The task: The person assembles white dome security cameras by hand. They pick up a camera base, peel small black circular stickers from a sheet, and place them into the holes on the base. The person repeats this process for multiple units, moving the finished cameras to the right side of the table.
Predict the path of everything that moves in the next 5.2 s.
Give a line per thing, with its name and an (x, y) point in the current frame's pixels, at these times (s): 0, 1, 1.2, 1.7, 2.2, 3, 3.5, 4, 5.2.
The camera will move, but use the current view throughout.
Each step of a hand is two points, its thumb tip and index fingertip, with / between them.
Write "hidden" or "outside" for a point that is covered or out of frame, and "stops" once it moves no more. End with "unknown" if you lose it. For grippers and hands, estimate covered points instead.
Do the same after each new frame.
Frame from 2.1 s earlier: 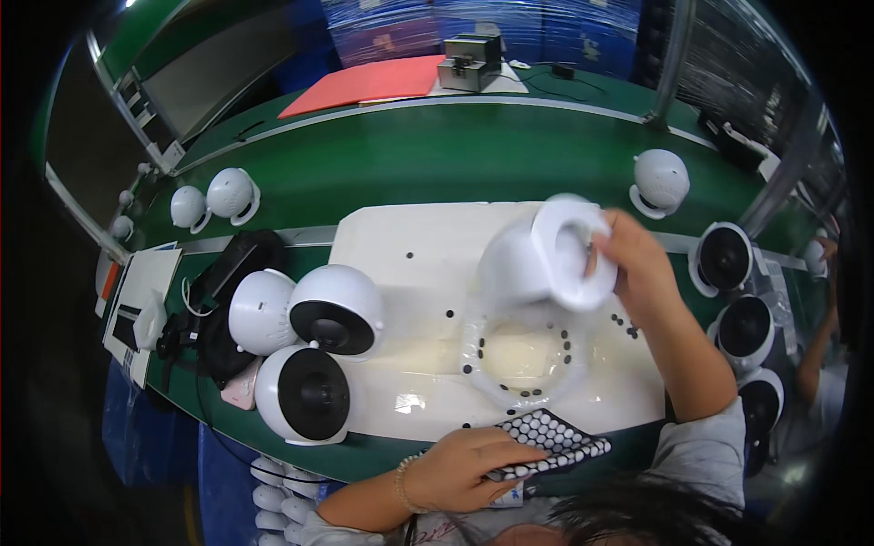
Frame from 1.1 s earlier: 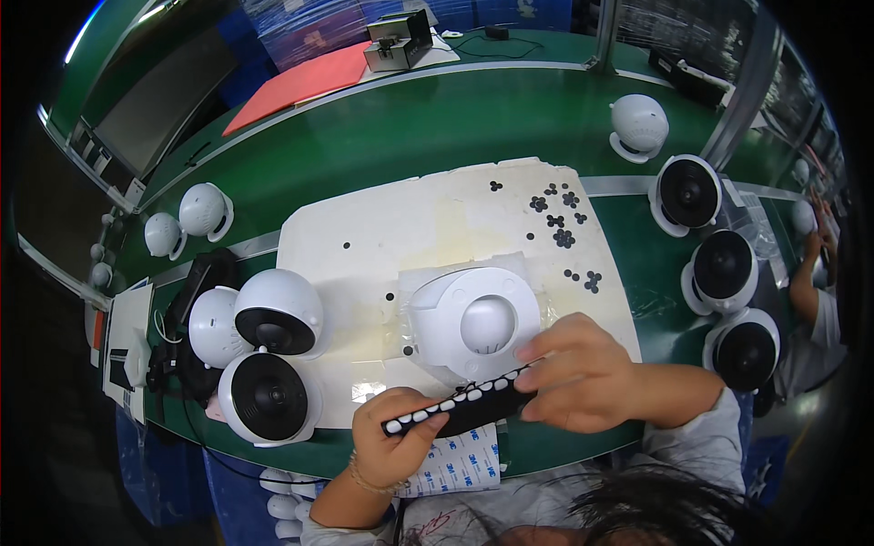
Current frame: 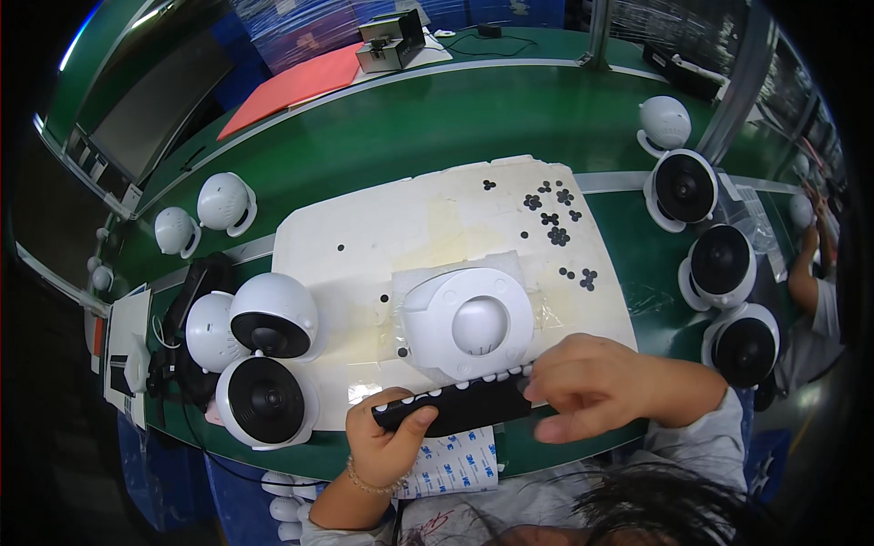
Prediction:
white dome camera: (467, 322) (468, 321) (467, 320) (454, 323) (448, 322) (451, 319) (459, 318) (467, 315) (514, 179)
black sticker sheet: (457, 405) (494, 408) (493, 405) (493, 404) (488, 403) (484, 404) (483, 401) (483, 398) (497, 404)
left hand: (435, 411)/(420, 411) (458, 428)/(464, 409) (460, 425)/(466, 406) (464, 425)/(469, 407) (461, 421)/(468, 403) (464, 415)/(466, 399) (469, 413)/(465, 398) (468, 412)/(452, 407) (471, 430)/(469, 410)
right hand: (551, 401)/(529, 385) (527, 303)/(512, 254) (521, 295)/(506, 249) (477, 303)/(457, 241) (489, 317)/(461, 281) (491, 369)/(490, 363) (503, 382)/(495, 357) (520, 388)/(521, 379) (568, 186)/(556, 183)

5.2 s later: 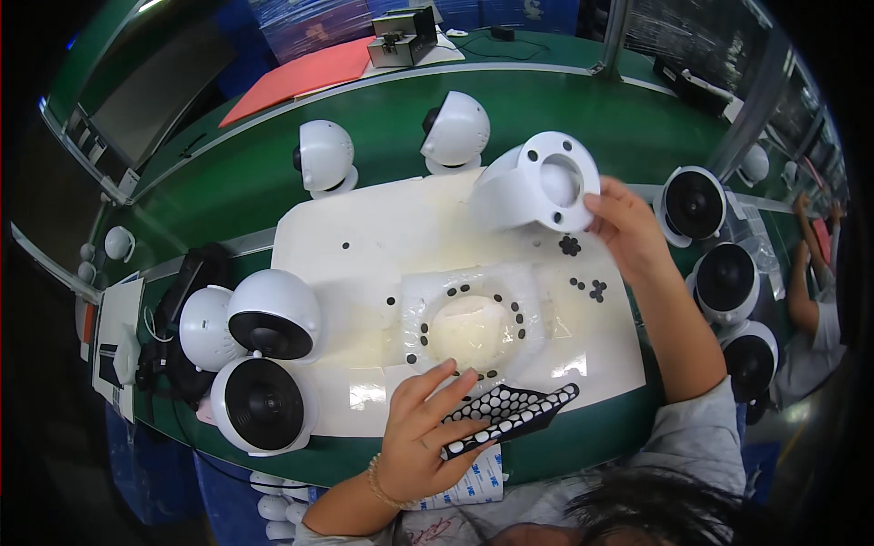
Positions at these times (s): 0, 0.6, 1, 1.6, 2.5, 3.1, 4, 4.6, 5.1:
white dome camera: (535, 186) (705, 141) stops
white dome camera: (455, 132) (489, 126) (494, 165) (485, 325) (485, 325) (485, 325) (484, 331) (483, 332) (472, 332)
black sticker sheet: (508, 415) (502, 432) (500, 427) (476, 413) (474, 420) (477, 418) (500, 415) stops
left hand: (480, 441)/(480, 421) (466, 460)/(475, 435) (474, 448)/(478, 422) (454, 428)/(445, 407) (457, 430)/(445, 418) (460, 433)/(448, 421) (462, 438)/(472, 422) (462, 436)/(472, 419) (470, 436)/(473, 419)
right hand: (587, 196)/(574, 192) (477, 193)/(481, 168) (514, 142)/(516, 138) (537, 399)/(540, 350) (538, 426)/(519, 427) (548, 423)/(548, 415) (540, 296)/(547, 209) (522, 300)/(533, 218) (493, 326)/(484, 256)

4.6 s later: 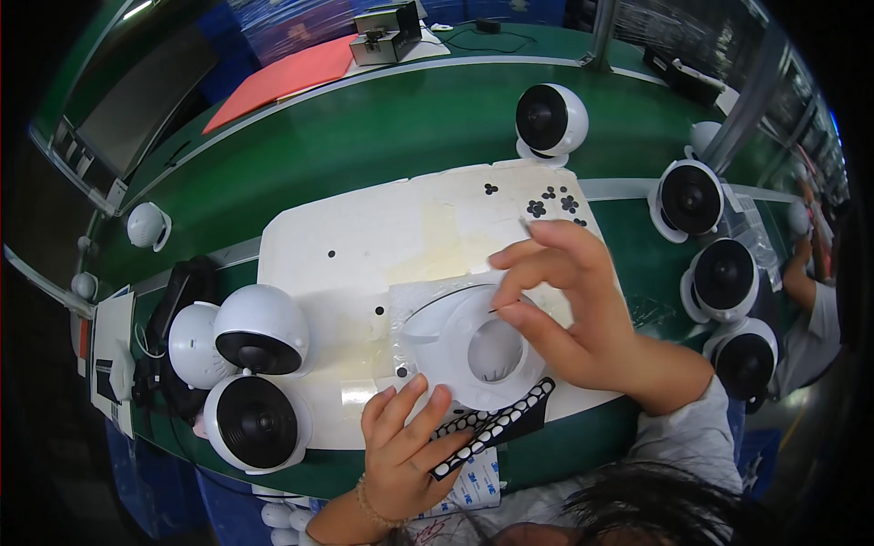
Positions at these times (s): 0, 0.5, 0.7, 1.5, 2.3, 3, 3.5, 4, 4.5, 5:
white dome camera: (471, 347) (459, 348) (452, 348) (458, 345) (478, 342) (476, 350) (479, 354) (481, 349) stops
white dome camera: (550, 123) (550, 123) (550, 123) (550, 123) (636, 128) (642, 210) (655, 221) stops
black sticker sheet: (494, 425) (493, 428) (488, 428) (480, 431) (494, 418) (498, 422) (469, 436) (478, 432) (493, 426) (490, 424)
left hand: (457, 448)/(466, 431) (464, 448)/(466, 432) (459, 445)/(463, 429) (457, 441)/(465, 427) (454, 441)/(457, 425) (470, 443)/(454, 433) stops
right hand: (511, 314)/(519, 231) (481, 341)/(469, 272) (500, 355)/(480, 324) (498, 400)/(496, 392) (630, 109)/(659, 105) (656, 195)/(672, 164) (516, 434)/(507, 419) (525, 436)/(524, 431) (538, 375)/(534, 366) (544, 383)/(547, 353)

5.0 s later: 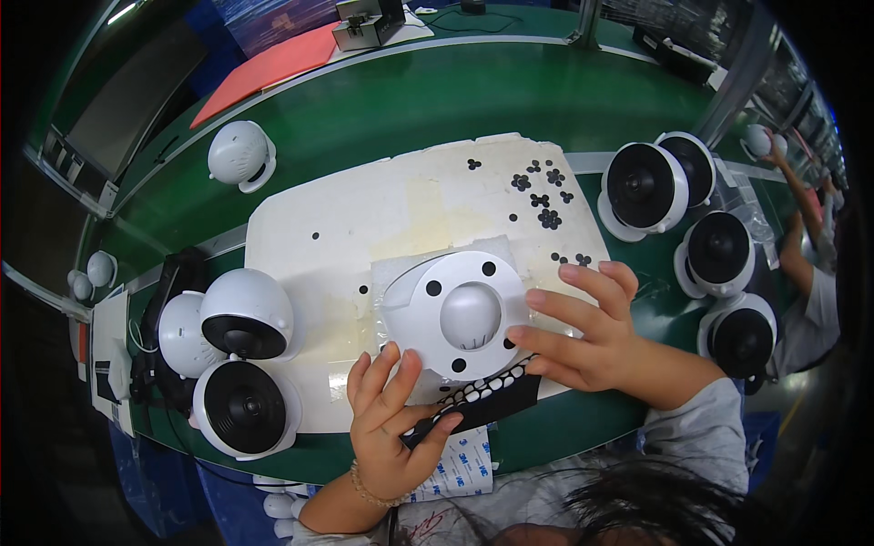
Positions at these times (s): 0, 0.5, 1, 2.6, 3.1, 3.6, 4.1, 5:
white dome camera: (457, 314) (442, 313) (452, 313) (572, 88) stops
white dome camera: (240, 154) (240, 154) (240, 154) (453, 281) (448, 320) (448, 320) (448, 320) (458, 320)
black sticker sheet: (478, 401) (485, 396) (482, 397) (481, 413) (445, 428) (443, 423) (459, 415) (504, 414)
left hand: (453, 417)/(435, 413) (457, 419)/(439, 410) (453, 416)/(435, 409) (443, 436)/(429, 419) (443, 426)/(430, 417) (442, 429)/(433, 424) (446, 434)/(446, 415) (456, 432)/(452, 415)
right hand: (532, 358)/(533, 325) (518, 330)/(494, 305) (512, 328)/(489, 304) (471, 208)/(470, 218) (482, 419)/(471, 407) (484, 443)/(457, 447) (474, 457)/(441, 456) (492, 275)/(468, 184)

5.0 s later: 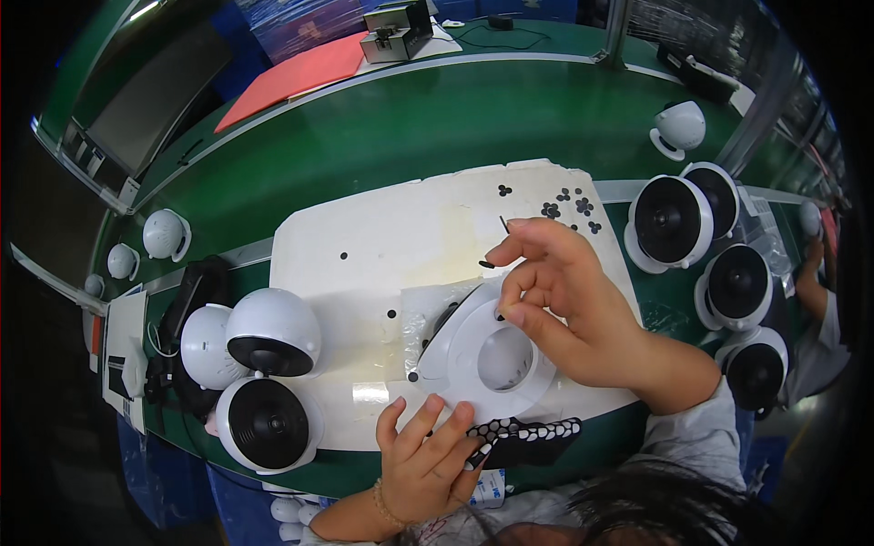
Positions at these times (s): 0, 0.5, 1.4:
right hand: (521, 314)/(504, 227) (522, 334)/(494, 293) (492, 385)/(471, 372)

